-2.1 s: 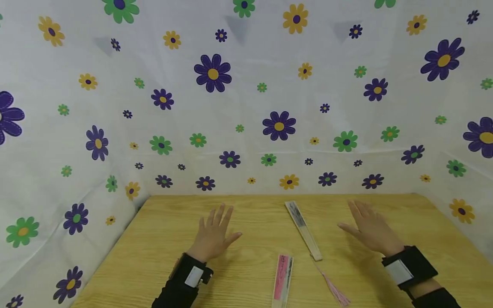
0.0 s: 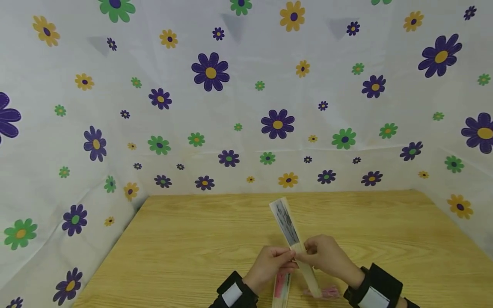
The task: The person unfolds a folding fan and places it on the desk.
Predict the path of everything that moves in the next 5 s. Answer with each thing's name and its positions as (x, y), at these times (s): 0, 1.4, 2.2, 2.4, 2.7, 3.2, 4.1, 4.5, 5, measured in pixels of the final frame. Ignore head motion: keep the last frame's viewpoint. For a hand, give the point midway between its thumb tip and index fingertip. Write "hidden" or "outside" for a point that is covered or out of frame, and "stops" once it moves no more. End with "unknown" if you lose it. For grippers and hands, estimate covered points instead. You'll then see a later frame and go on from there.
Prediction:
white floral folding fan with pink tassel: (293, 243) (295, 236) (301, 233) (302, 231) (303, 226) (305, 221) (309, 225) (332, 217) (354, 218)
left hand: (285, 247) (279, 251) (277, 250) (275, 249) (273, 247) (270, 243) (269, 246) (289, 232) (314, 224)
right hand: (290, 252) (299, 247) (310, 243) (313, 244) (315, 242) (321, 242) (326, 243) (349, 231) unknown

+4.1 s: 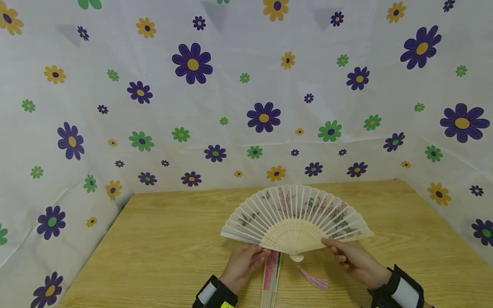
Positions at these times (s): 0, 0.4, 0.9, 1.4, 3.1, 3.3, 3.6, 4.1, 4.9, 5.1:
white floral folding fan with pink tassel: (296, 219) (319, 210) (340, 210) (335, 218) stops
pink blossom folding fan: (270, 282) (270, 282) hidden hidden (266, 261) (269, 263) (279, 266) stops
left hand: (257, 240) (277, 226) (301, 216) (299, 222) (254, 288) (259, 289) (266, 294) (266, 298) (261, 296) (261, 296)
right hand: (312, 236) (335, 223) unknown

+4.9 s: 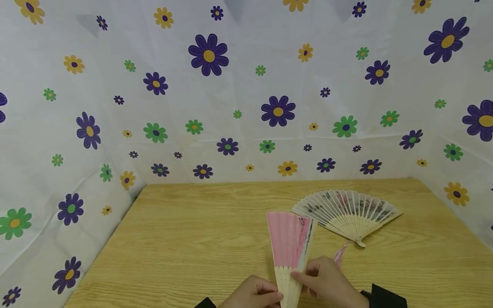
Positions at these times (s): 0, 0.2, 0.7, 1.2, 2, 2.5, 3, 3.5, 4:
pink blossom folding fan: (290, 260) (289, 260) (286, 259) (283, 256) (277, 250) (273, 244) (272, 237) (269, 233) hidden
left hand: (274, 289) (273, 288) (269, 287) (266, 284) (260, 281) (255, 275) (251, 267) (249, 262) unknown
right hand: (286, 273) (286, 272) (287, 273) (290, 270) (294, 266) (291, 263) (290, 259) (290, 257) unknown

